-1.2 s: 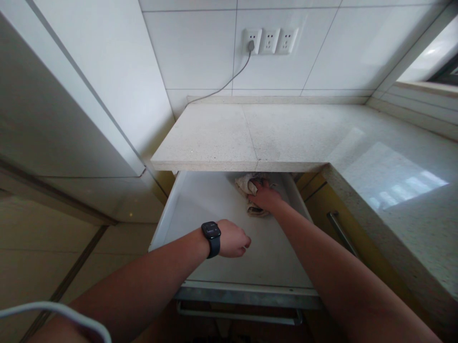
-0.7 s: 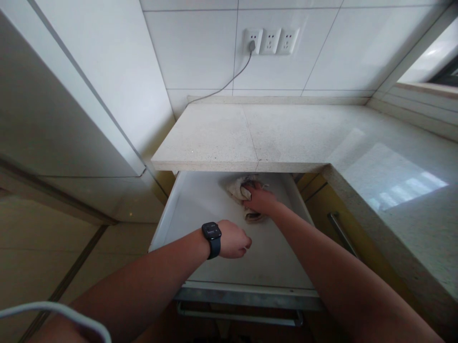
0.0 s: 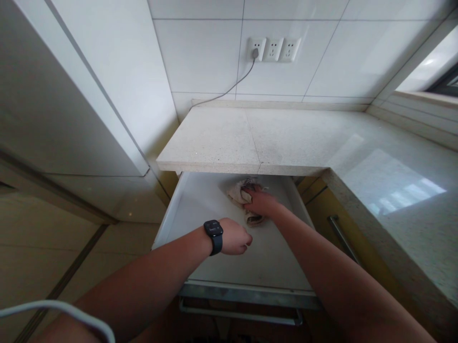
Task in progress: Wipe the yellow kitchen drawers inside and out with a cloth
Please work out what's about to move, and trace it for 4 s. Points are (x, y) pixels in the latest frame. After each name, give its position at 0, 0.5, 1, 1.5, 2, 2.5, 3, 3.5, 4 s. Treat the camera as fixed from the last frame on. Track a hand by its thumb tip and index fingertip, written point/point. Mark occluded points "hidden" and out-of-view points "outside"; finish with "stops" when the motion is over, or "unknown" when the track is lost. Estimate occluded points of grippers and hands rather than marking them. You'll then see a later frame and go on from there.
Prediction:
patterned beige cloth: (248, 200) (228, 199) (216, 203) (201, 187) (207, 190) (204, 191) (221, 213) (180, 187) (166, 206)
left hand: (244, 246)/(245, 247) (235, 204)/(234, 203) (227, 217)/(225, 193) (206, 194)/(204, 177) (209, 199)/(214, 184) (203, 200)/(207, 182) (215, 219)/(229, 209) (174, 193)/(189, 176) (173, 204)/(175, 192)
right hand: (245, 206)/(244, 189) (234, 205)/(229, 197) (270, 212)/(262, 202) (328, 219)/(316, 215) unknown

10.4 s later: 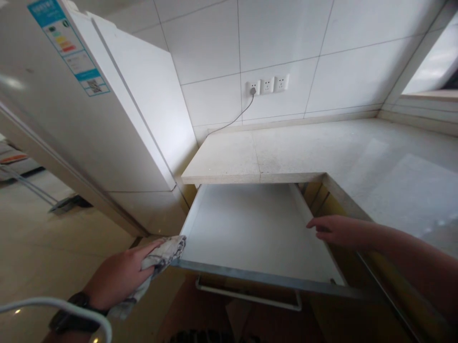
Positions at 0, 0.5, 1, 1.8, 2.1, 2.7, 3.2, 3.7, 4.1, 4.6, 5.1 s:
patterned beige cloth: (155, 264) (204, 266) (294, 290) (320, 298) (329, 300) (292, 293) (291, 280) (285, 250) (283, 228) stops
wide yellow drawer with white interior: (250, 239) (250, 239) (250, 239) (250, 239) (250, 239) (236, 237) (239, 233) (238, 222) (237, 213) stops
left hand: (154, 264)/(165, 242) (198, 273)/(210, 242) outside/(343, 326) (218, 279)/(213, 258) (217, 277)/(209, 263) (216, 270)/(207, 262) (220, 262)/(207, 257) (221, 244)/(219, 235) (236, 310)/(242, 293) (242, 322)/(249, 313) (251, 335)/(258, 322)
right hand: (317, 236)/(307, 231) (280, 253)/(273, 246) (306, 282)/(301, 251) unknown

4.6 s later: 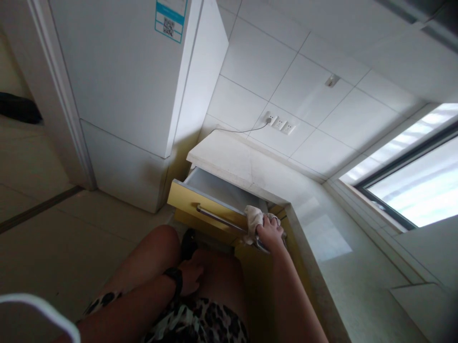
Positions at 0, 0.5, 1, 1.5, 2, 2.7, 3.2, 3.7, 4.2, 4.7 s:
patterned beige cloth: (255, 224) (256, 224) (257, 225) (247, 223) (261, 232) (268, 236) (203, 203) (207, 196) (266, 235) (216, 211)
left hand: (196, 284)/(201, 279) (199, 294)/(205, 288) (202, 288)/(204, 288) (199, 289)/(204, 284) (198, 282)/(195, 283) (200, 286)/(196, 289) (195, 282)/(196, 283) stops

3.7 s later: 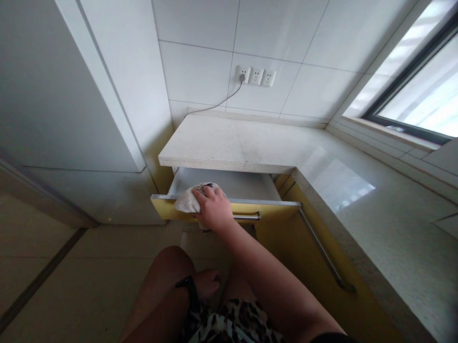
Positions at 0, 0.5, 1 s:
patterned beige cloth: (195, 201) (279, 215) (214, 212)
right hand: (195, 213)/(194, 189) (274, 222)/(286, 207) (213, 227)/(214, 203)

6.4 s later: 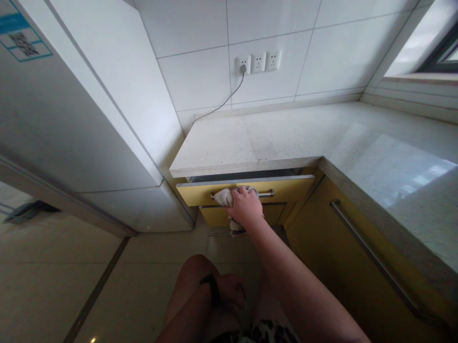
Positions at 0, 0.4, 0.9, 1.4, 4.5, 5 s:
patterned beige cloth: (230, 204) (259, 202) (283, 201) (252, 212) (179, 202) (183, 214)
left hand: (243, 308)/(244, 297) (234, 275)/(235, 275) (238, 280)/(239, 280) (239, 282)/(240, 280) (178, 197)/(177, 192) (183, 211)/(181, 207)
right hand: (228, 208)/(234, 197) (257, 205)/(261, 191) (284, 200)/(295, 189) (260, 204)/(268, 200) unknown

